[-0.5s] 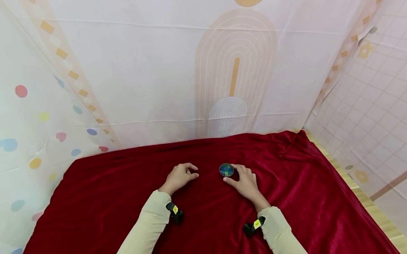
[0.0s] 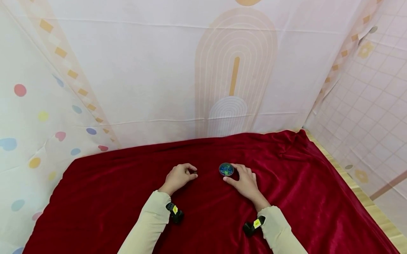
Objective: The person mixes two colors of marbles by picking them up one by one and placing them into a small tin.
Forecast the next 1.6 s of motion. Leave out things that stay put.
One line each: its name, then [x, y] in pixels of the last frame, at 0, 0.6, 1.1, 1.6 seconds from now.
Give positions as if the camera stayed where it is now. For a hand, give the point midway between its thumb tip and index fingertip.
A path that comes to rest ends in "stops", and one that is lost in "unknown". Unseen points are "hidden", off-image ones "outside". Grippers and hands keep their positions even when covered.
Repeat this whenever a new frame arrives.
small glass marble: [196, 172] [196, 172] [202, 169] [211, 164]
left hand: [189, 172] [188, 172] [195, 169] [204, 165]

